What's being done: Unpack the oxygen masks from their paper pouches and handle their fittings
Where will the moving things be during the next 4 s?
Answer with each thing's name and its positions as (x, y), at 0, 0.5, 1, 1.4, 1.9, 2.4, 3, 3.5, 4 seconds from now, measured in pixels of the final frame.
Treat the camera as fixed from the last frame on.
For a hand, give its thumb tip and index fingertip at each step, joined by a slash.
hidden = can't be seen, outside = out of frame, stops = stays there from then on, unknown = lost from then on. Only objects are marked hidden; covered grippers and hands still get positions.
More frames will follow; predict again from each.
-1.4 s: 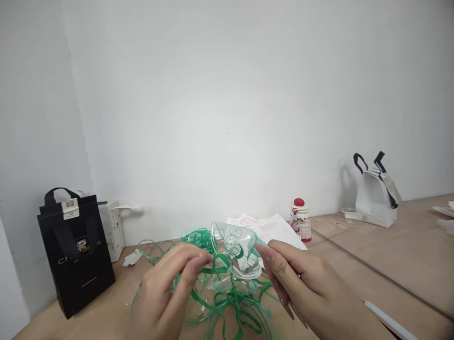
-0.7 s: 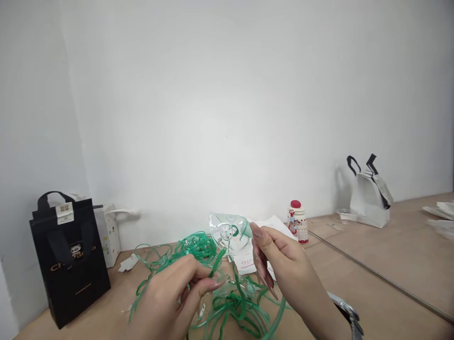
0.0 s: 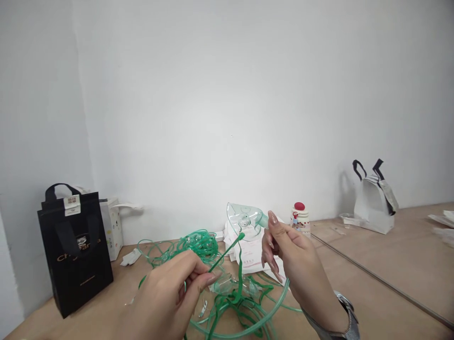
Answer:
clear green oxygen mask: (244, 220) (220, 238) (220, 248) (238, 226) (242, 222) (230, 247) (304, 190) (227, 223) (194, 255)
green elastic strap: (234, 247) (216, 258) (219, 270) (232, 248) (238, 255) (218, 290) (179, 260) hidden hidden
green oxygen tubing: (248, 319) (245, 315) (251, 316) (254, 313) (262, 314) (262, 314) (271, 286) (255, 312) (234, 316)
left hand: (207, 272)/(202, 288) (212, 264)/(212, 268) (211, 273)/(211, 290) (213, 277)/(209, 294) (214, 264)/(213, 265) (224, 259)/(216, 281) (173, 251)/(170, 255) (202, 238)/(206, 239) (196, 238)/(188, 256)
right hand: (267, 212)/(269, 245) (239, 233)/(243, 268) (241, 235)/(257, 266) (258, 217)/(269, 250) (260, 214)/(273, 255) (250, 226)/(261, 268) (322, 187)/(321, 215) (243, 233)/(238, 250) (216, 269)/(230, 294)

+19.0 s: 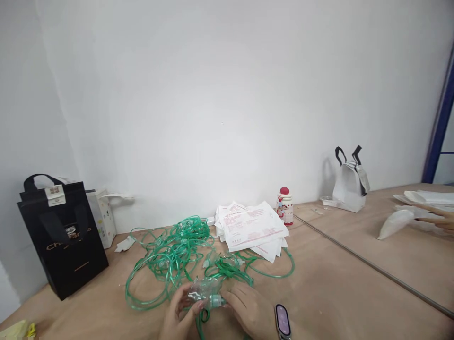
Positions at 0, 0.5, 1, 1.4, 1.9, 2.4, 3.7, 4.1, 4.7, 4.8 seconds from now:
clear green oxygen mask: (206, 294) (207, 304) (171, 271) (206, 307) stops
green elastic strap: hidden hidden hidden hidden hidden hidden hidden (159, 247) (149, 242) (146, 241)
green oxygen tubing: (248, 279) (248, 327) (254, 309) (263, 270) stops
green oxygen tubing: (148, 286) (148, 286) (148, 286) (148, 286) (148, 286) (148, 286) hidden (159, 307) (150, 309) (150, 309)
left hand: (202, 300)/(198, 291) (206, 304)/(204, 319) (172, 289)/(175, 281) (209, 328)/(213, 318) (173, 281)/(178, 279) (191, 271)/(192, 268) unknown
right hand: (228, 302)/(221, 296) (231, 300)/(228, 305) (244, 270)/(243, 269) (240, 278)/(234, 273) (237, 283)/(231, 281) (232, 296)/(231, 300) (235, 294)/(232, 297) (237, 293)/(232, 300) stops

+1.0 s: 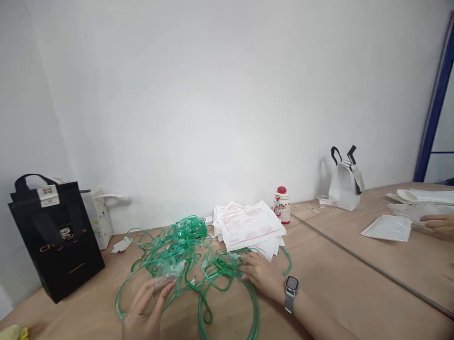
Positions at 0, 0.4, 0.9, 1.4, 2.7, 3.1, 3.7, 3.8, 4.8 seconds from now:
clear green oxygen mask: (169, 272) (205, 306) (206, 304) (206, 304) (206, 304) (206, 304) (206, 304) (206, 304) (228, 306)
green elastic strap: hidden hidden hidden hidden hidden (157, 247) (146, 243) (143, 242) (139, 262)
green oxygen tubing: (252, 307) (261, 268) (261, 268) (261, 268) (261, 268) (261, 268) (261, 268) (261, 268) (262, 275)
green oxygen tubing: (135, 293) (135, 293) (135, 293) (135, 293) hidden (157, 308) (147, 310) stops
left hand: (169, 289)/(173, 281) (207, 328)/(211, 317) (171, 282)/(176, 279) (189, 271)/(190, 268) unknown
right hand: (242, 268)/(242, 268) (238, 276)/(232, 272) (235, 282)/(229, 280) (231, 295)/(230, 299) (233, 292)/(230, 296) (236, 291)/(231, 299) (235, 294)/(230, 301) (235, 294)/(230, 300) (223, 279)/(217, 290)

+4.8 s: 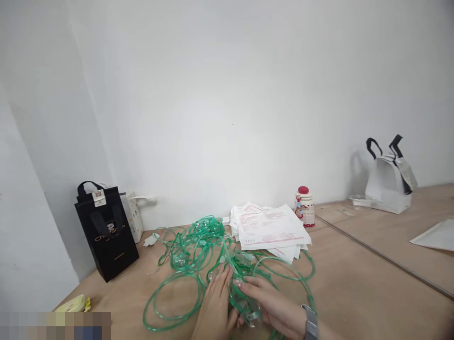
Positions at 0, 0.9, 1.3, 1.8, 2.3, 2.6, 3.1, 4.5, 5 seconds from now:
clear green oxygen mask: (245, 304) (243, 290) (243, 301) (250, 295) (246, 293) (247, 293) (248, 293) (244, 291) (245, 295)
left hand: (228, 305)/(234, 270) (230, 308)/(227, 276) (233, 306)/(232, 304) (234, 302)/(232, 299) (228, 296)/(230, 294) (231, 300)/(230, 294) (232, 302)/(231, 297) (228, 299)/(231, 293) unknown
right hand: (237, 276)/(232, 286) (265, 298)/(243, 271) (257, 312)/(235, 285) (254, 274)/(257, 287) (252, 277)/(258, 292) (246, 288)/(244, 301) (248, 284)/(245, 297) (249, 289)/(243, 293) (249, 290)/(247, 300)

